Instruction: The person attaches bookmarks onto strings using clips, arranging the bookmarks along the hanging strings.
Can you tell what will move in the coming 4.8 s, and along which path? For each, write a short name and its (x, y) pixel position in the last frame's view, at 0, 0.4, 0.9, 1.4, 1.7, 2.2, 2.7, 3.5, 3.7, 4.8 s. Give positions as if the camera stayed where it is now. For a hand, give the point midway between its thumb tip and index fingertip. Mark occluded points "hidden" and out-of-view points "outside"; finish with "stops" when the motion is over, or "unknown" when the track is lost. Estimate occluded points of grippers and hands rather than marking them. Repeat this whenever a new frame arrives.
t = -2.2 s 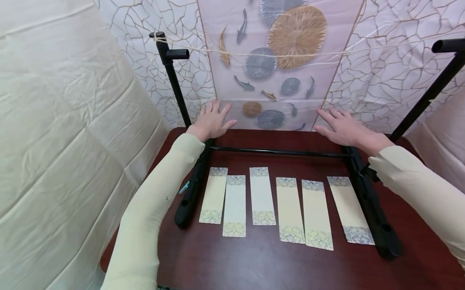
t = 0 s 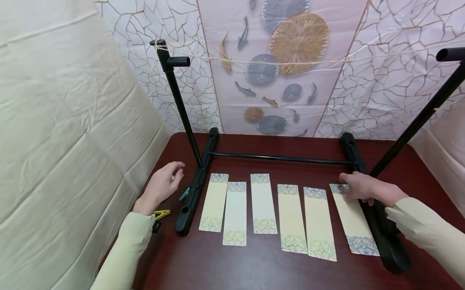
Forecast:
cream bookmark with patterned ends: (354, 219) (354, 220) (349, 222) (348, 222) (348, 219) (348, 214) (355, 205) (348, 193) (347, 188) (365, 155)
light blue clothespin: (184, 194) (184, 194) (185, 193) (181, 190) (179, 190) (175, 180) (179, 166) (197, 147) (205, 142) (254, 113)
left hand: (190, 169) (191, 186) (192, 193) (188, 190) (185, 191) (181, 183) (180, 167) (197, 148) (205, 142) (254, 108)
right hand: (343, 189) (342, 191) (342, 191) (341, 189) (343, 188) (344, 181) (344, 167) (351, 155) (352, 149) (384, 113)

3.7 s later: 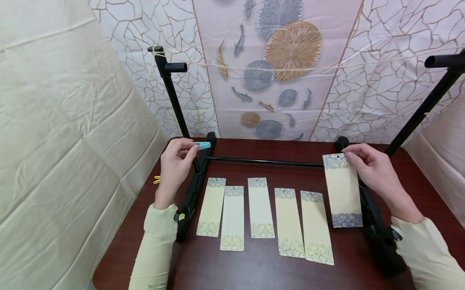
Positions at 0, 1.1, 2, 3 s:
cream bookmark with patterned ends: (342, 190) (358, 157) (365, 134) (375, 115)
light blue clothespin: (202, 146) (250, 118) (303, 74) (357, 47)
left hand: (202, 146) (250, 113) (306, 69) (364, 34)
right hand: (347, 152) (377, 117) (385, 92) (409, 67)

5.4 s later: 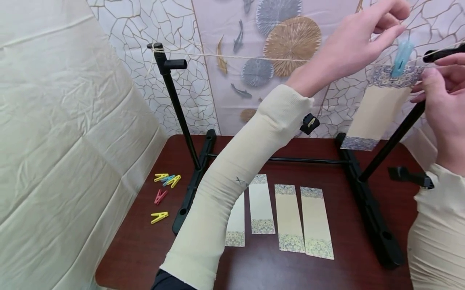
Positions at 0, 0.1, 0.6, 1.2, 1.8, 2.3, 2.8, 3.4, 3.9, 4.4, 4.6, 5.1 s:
left hand: (405, 27) (398, 29) (345, 55) (287, 95) (228, 128) (202, 143) (186, 153) (176, 172) (177, 179) (178, 181) stops
right hand: (431, 64) (432, 67) (403, 101) (351, 141) (327, 167) (323, 180) (322, 188) (317, 192) (318, 195) stops

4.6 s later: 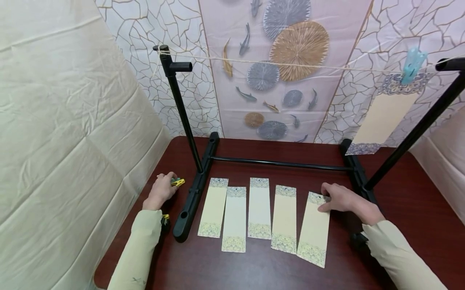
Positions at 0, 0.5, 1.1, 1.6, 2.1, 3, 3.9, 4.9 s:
cream bookmark with patterned ends: (314, 230) (314, 229) (315, 228) (316, 220) (318, 209) (321, 195) (328, 178) (340, 152)
yellow clothespin: (179, 183) (181, 184) (181, 185) (179, 178) (176, 167) (179, 148) (204, 131) (245, 103)
left hand: (182, 182) (184, 184) (183, 185) (182, 179) (181, 167) (181, 151) (204, 134) (245, 107)
right hand: (323, 202) (323, 202) (324, 198) (325, 187) (325, 177) (330, 163) (343, 147) (362, 119)

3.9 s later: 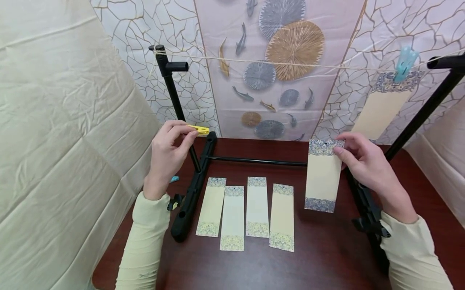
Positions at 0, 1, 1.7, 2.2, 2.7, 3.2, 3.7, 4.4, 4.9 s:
cream bookmark with patterned ends: (323, 176) (335, 149) (341, 139) (344, 134) (344, 128) (346, 127) (344, 124) (343, 119) (342, 117)
yellow clothespin: (199, 130) (240, 101) (277, 85) (305, 62) (328, 60) (342, 61) (353, 68) (361, 73) (360, 76)
left hand: (200, 133) (241, 106) (275, 80) (306, 54) (333, 49) (353, 46) (368, 51) (377, 54) (377, 61)
right hand: (338, 145) (357, 117) (363, 105) (368, 97) (370, 92) (370, 89) (369, 85) (371, 79) (375, 78)

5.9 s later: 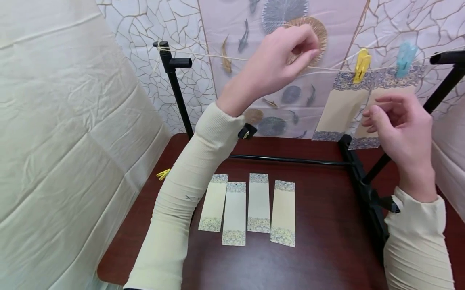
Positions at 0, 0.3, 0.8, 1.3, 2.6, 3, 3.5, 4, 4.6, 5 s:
cream bookmark with patterned ends: (283, 213) (283, 213) (283, 213) (283, 213) (283, 213) (285, 214) (285, 214) (284, 214) (283, 208) (284, 202)
yellow clothespin: hidden hidden hidden (165, 215) (165, 215) (165, 215) (166, 214) (167, 203) (170, 181) (175, 163)

